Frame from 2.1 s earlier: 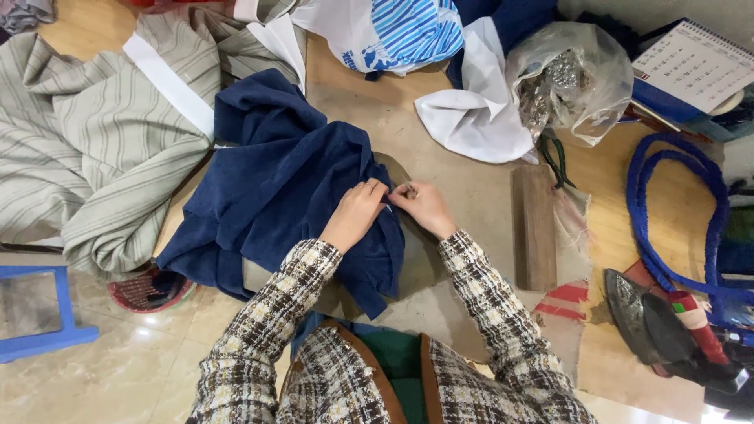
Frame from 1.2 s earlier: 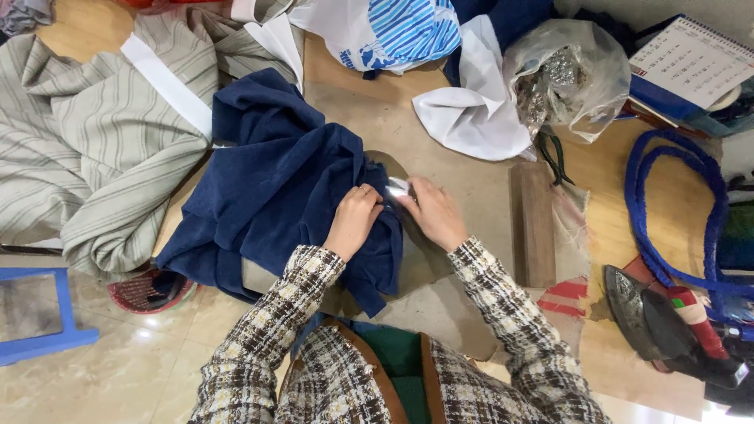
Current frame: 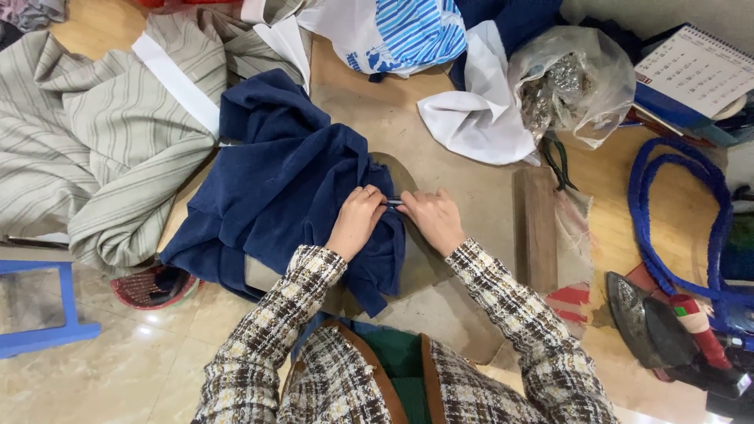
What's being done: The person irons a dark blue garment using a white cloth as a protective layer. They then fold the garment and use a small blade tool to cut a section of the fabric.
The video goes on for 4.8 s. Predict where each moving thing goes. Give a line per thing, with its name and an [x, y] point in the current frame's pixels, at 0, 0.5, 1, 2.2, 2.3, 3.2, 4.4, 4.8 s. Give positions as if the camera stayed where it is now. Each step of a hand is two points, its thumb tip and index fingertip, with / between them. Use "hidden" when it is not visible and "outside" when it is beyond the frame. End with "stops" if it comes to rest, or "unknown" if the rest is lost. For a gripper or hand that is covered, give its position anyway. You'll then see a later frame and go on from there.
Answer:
small metal thread snips: [399, 203] [407, 194] [418, 191] [462, 245] stops
left hand: [386, 207]/[385, 203] [392, 212]/[385, 206] [393, 212]/[389, 192] [375, 166]/[374, 152] [375, 175]/[371, 160] [377, 175]/[372, 169] [424, 255]/[404, 217] [401, 255]/[402, 221]
right hand: [399, 207]/[409, 206] [390, 200]/[396, 197] [404, 192]/[406, 184] [382, 245]/[385, 211] [382, 245]/[384, 213] [382, 246]/[383, 220] [555, 170]/[570, 156] [572, 181]/[589, 170]

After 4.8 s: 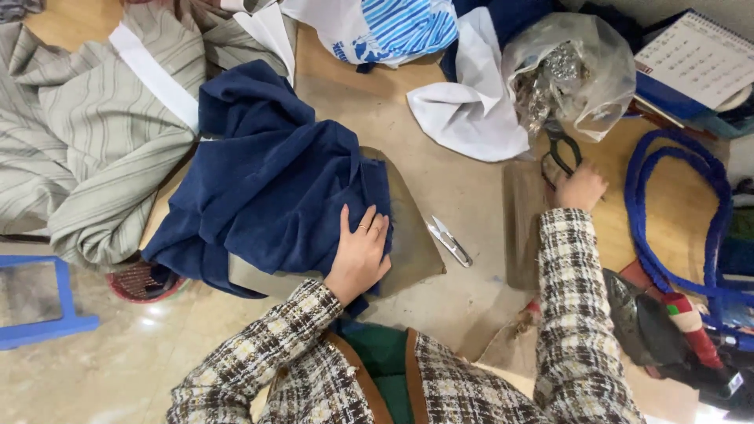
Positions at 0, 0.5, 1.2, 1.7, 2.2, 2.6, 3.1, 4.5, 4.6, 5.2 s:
large green-handled tailor's scissors: [555, 134] [567, 243] [397, 288] [385, 279] [384, 279] [385, 277] [389, 273] [391, 264] [392, 264] [386, 252]
left hand: [386, 254]/[386, 220] [379, 243]/[383, 225] [372, 243]/[380, 225] [371, 242]/[383, 227] [370, 241]/[382, 226] [376, 243]/[383, 225] [380, 203]/[378, 173] [388, 212]/[375, 179] stops
right hand: [565, 176]/[583, 165] [554, 287]/[565, 293] [407, 313]/[397, 293] [396, 307]/[395, 288] [394, 303]/[389, 297] [396, 301]/[387, 304] [395, 298]/[390, 303] [398, 282]/[388, 296] [400, 284]/[390, 297] [398, 264]/[389, 278]

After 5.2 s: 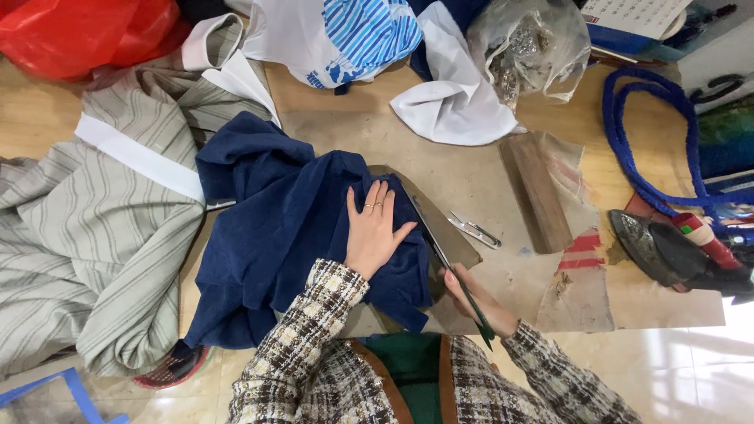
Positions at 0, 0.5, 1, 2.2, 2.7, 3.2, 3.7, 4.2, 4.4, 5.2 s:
large green-handled tailor's scissors: [447, 264] [443, 257] [445, 256] [451, 250] [455, 251] [452, 241] [478, 168] stops
left hand: [418, 222]/[392, 194] [417, 223]/[392, 196] [415, 224]/[391, 197] [415, 223]/[391, 197] [416, 222]/[392, 196] [415, 221]/[391, 195] [348, 173]/[361, 152] [299, 207]/[313, 193] [286, 224]/[296, 233] [322, 289]/[317, 271]
right hand: [446, 269]/[438, 283] [444, 260]/[439, 278] [446, 262]/[441, 279] [449, 255]/[451, 275] [454, 251]/[456, 273] [444, 239]/[446, 251] [471, 190]/[492, 182] [428, 211]/[431, 185] [386, 246]/[394, 225] [384, 284]/[380, 258]

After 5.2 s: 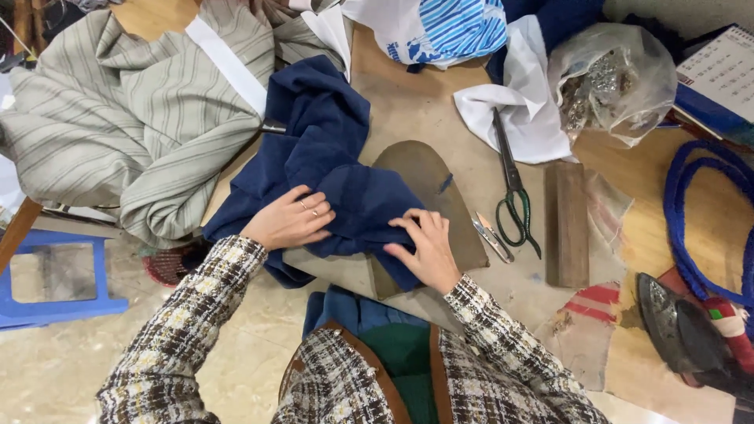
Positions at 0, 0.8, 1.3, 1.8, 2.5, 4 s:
left hand: [331, 229]/[333, 211] [332, 221]/[328, 219] [344, 225]/[330, 222] [338, 217]/[331, 209] [349, 191]/[347, 185] [432, 172]/[430, 169]
right hand: [387, 244]/[392, 219] [417, 243]/[403, 245] [392, 236]/[404, 238] [396, 228]/[398, 226] [405, 217]/[404, 221] [403, 253]/[410, 243]

